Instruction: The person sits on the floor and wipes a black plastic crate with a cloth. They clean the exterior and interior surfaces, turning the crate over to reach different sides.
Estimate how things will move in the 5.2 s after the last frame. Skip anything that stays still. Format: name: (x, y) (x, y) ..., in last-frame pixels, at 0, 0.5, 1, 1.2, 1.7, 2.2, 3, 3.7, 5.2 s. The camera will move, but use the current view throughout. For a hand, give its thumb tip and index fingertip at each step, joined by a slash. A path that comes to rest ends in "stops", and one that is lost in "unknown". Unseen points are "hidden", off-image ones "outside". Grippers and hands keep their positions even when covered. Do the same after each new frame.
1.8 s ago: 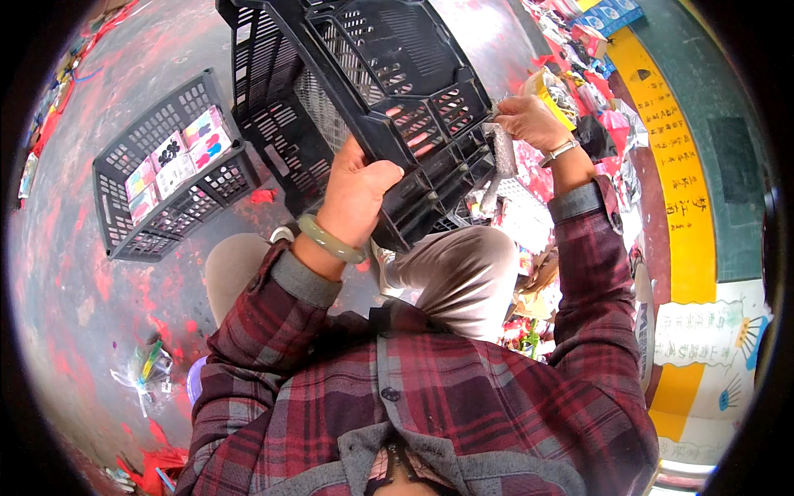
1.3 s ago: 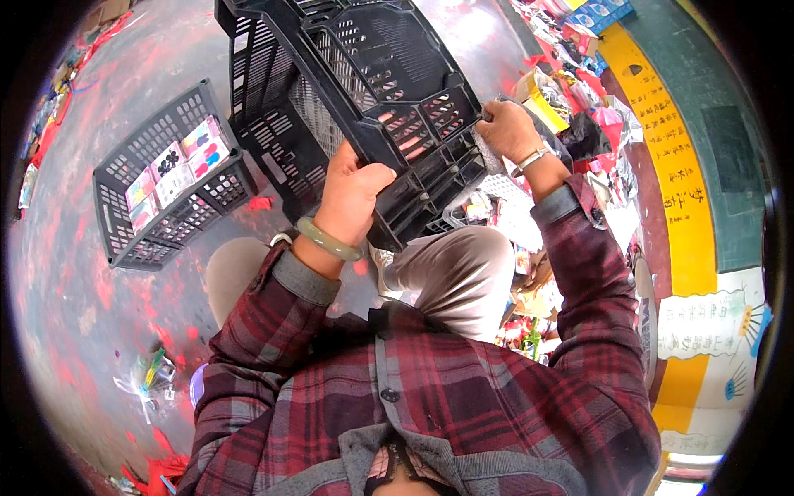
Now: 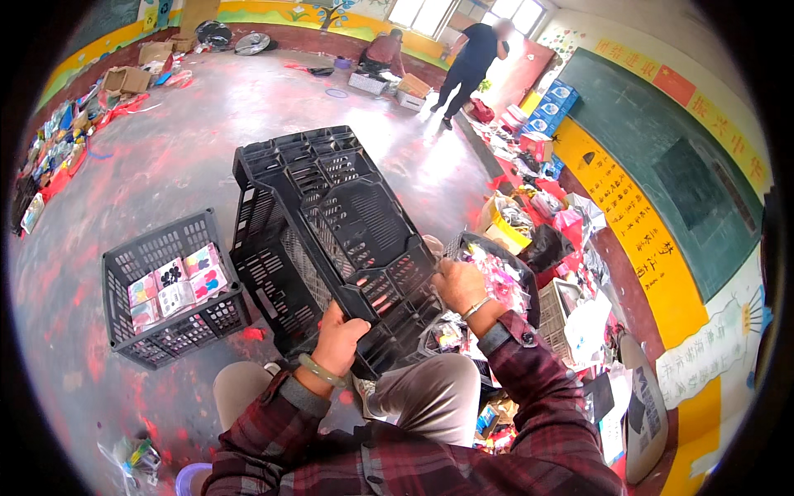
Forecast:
grey cleaning cloth: (439, 283) (443, 283) (442, 280) (434, 275) (440, 260) (434, 273) (460, 287) (443, 278) (440, 307)
right hand: (436, 275)/(445, 274) (437, 278)/(435, 271) (449, 267)/(448, 263) (431, 267)/(435, 266) (435, 270)/(436, 271) (444, 268)/(443, 258) (491, 261)/(484, 257) (437, 294)/(442, 280) (443, 285)/(440, 286)

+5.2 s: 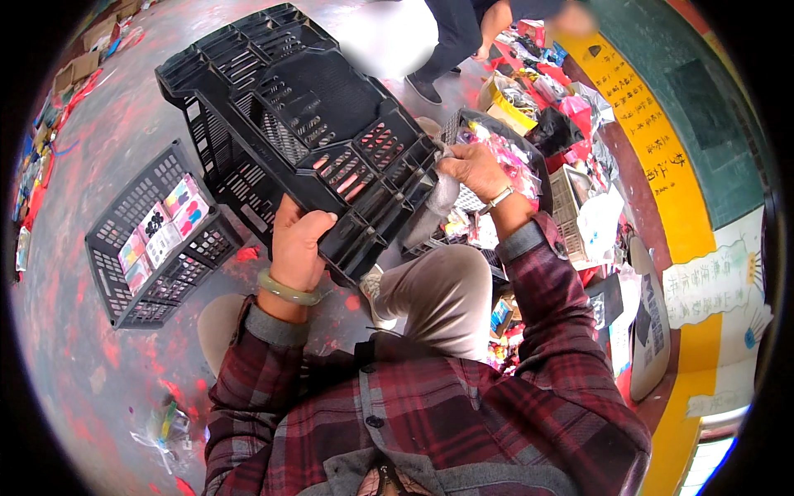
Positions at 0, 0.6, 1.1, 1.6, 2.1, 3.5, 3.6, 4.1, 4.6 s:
grey cleaning cloth: (439, 192) (440, 183) (445, 188) (431, 211) (423, 199) (430, 193) (422, 183) (421, 202) (372, 177)
right hand: (441, 165)/(437, 167) (445, 161)/(441, 160) (456, 179)/(444, 163) (449, 182)/(447, 180) (440, 203)/(420, 187) (445, 190)/(424, 169) (440, 188)/(422, 170) (429, 199)/(412, 177) (366, 156)/(358, 145)

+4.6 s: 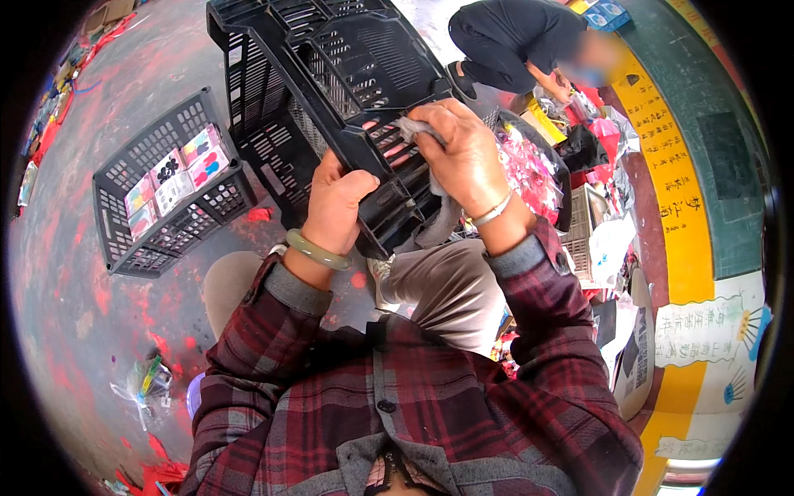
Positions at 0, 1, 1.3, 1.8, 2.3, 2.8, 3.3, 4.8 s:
grey cleaning cloth: (426, 155) (464, 187) (467, 202) (408, 188) (401, 218) (468, 220) (500, 208) (492, 177)
left hand: (375, 177)/(377, 126) (388, 189)/(393, 137) (378, 178)/(380, 127) (380, 174)/(383, 132) (379, 177)/(383, 132) (362, 163)/(371, 122) (358, 159)/(366, 111) (368, 169)/(373, 120)
right hand: (423, 133)/(418, 120) (453, 163)/(450, 166) (476, 181)/(474, 167) (417, 221)/(410, 199) (416, 209)/(410, 202) (486, 201)/(476, 183) (562, 195)/(564, 187) (525, 168)/(517, 158)

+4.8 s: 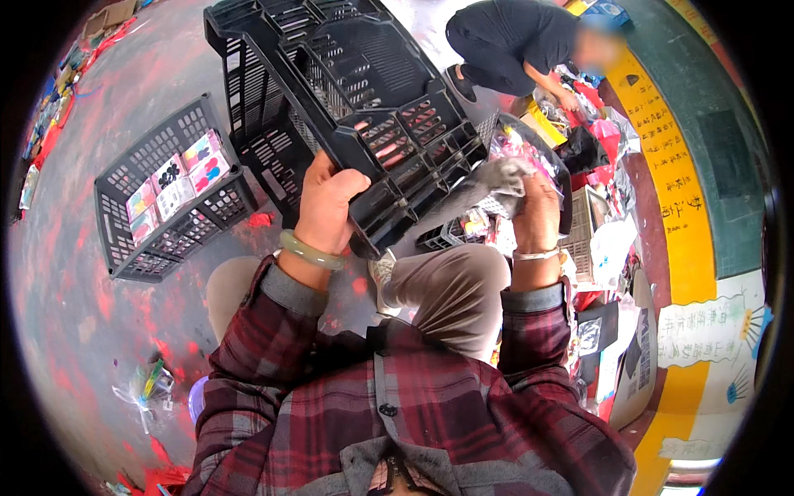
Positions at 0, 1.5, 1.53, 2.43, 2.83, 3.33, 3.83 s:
grey cleaning cloth: (490, 182) (472, 122) (482, 132) (448, 110) (457, 124) (461, 123) (456, 118)
left hand: (364, 177)/(369, 128) (367, 188)/(374, 141) (366, 188)/(373, 141) (374, 196)/(380, 144) (374, 204)/(383, 150) (372, 197)/(382, 146) (372, 195)/(380, 147)
right hand: (523, 172)/(515, 162) (490, 118)/(473, 120) (496, 120)/(478, 120) (452, 106)/(455, 109) (460, 123)/(456, 114) (465, 127)/(470, 125) (455, 121)/(461, 121)

